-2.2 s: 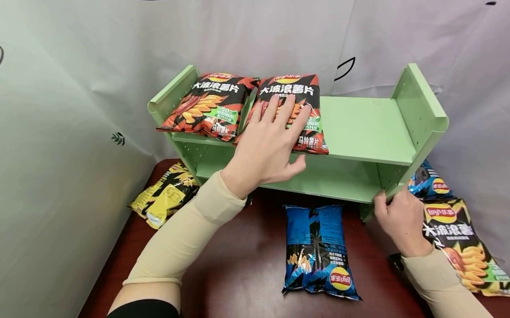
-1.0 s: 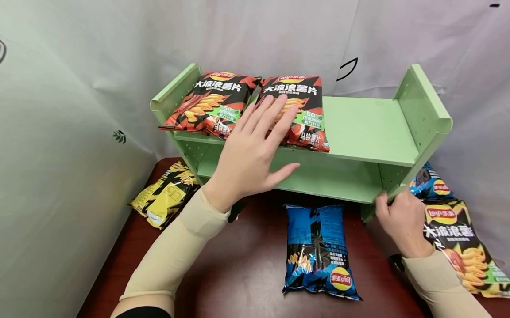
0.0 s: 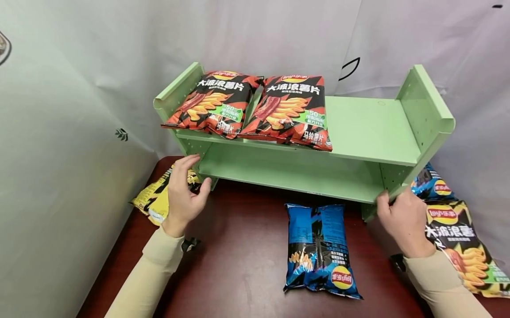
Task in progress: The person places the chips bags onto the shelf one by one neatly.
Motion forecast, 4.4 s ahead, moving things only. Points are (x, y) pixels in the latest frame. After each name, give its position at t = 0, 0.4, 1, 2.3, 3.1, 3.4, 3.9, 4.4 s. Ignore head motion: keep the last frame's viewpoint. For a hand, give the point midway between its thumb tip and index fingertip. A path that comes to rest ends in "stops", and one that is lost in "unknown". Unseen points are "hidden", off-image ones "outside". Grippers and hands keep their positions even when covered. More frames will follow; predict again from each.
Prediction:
blue chips bag: (319, 248) (319, 248) (319, 248) (314, 245) (309, 247) (305, 253) (298, 255) (297, 254)
left hand: (197, 166) (181, 161) (190, 161) stops
right hand: (392, 195) (389, 195) (345, 245) (305, 261) (314, 261) (323, 262) (315, 260) (318, 252)

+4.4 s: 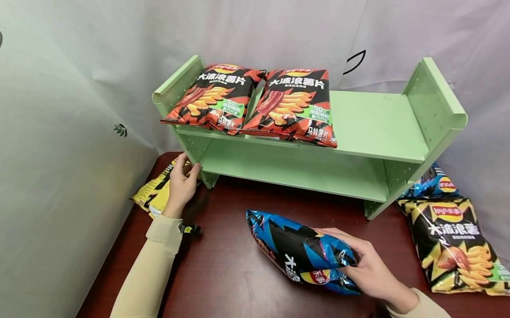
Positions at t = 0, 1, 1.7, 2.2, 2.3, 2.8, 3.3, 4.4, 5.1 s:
blue chips bag: (300, 253) (290, 257) (286, 256) (286, 256) (286, 256) (286, 254) (281, 249) (276, 242) (276, 240)
right hand: (322, 251) (310, 240) (321, 241) (299, 275) (293, 280) (288, 273) (292, 258) (281, 259) (256, 270)

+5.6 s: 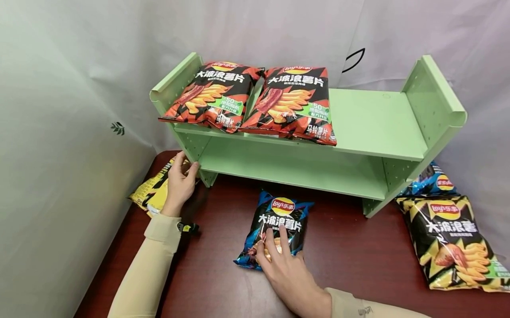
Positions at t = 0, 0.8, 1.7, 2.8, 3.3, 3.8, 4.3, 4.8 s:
blue chips bag: (277, 236) (278, 238) (280, 255) hidden hidden (402, 98) (385, 99) (378, 102)
right hand: (262, 253) (272, 255) (296, 277) unknown

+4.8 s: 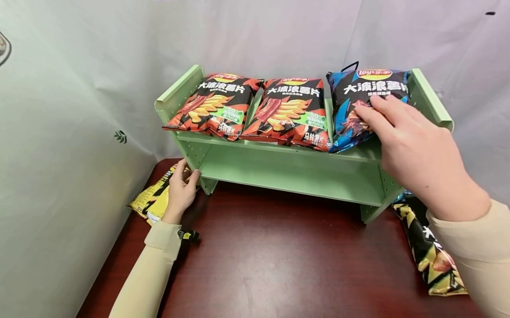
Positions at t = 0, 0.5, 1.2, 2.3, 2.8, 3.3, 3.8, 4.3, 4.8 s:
yellow and black chips bag: (432, 251) (432, 251) (432, 251) (432, 251) (432, 251) (432, 251) (424, 240) (423, 244) (421, 245)
right hand: (372, 113) (368, 130) (377, 132) (423, 243) (433, 262) (438, 273) (438, 273) (440, 270) (444, 268)

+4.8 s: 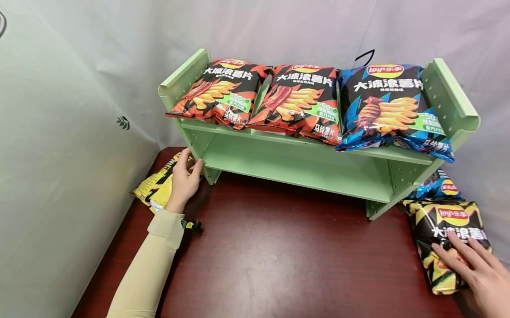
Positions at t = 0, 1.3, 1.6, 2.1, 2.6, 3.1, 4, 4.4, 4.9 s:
yellow and black chips bag: (456, 247) (452, 258) (444, 261) (423, 268) (392, 268) (381, 256) (364, 188) (364, 176) (355, 175)
right hand: (454, 270) (457, 276) (452, 279) (425, 305) (407, 311) (401, 310) (360, 199) (357, 169) (349, 165)

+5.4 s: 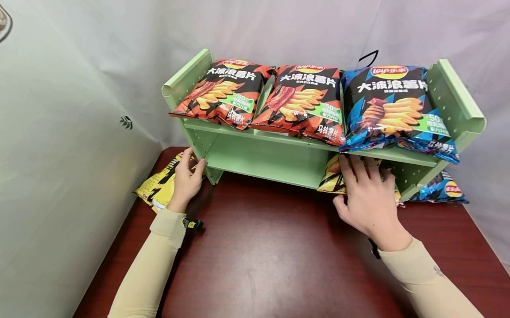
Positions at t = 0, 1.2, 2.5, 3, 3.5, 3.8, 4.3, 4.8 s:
right hand: (342, 174) (345, 176) (418, 209) (427, 204) (420, 196) (419, 197) (417, 191) (417, 187)

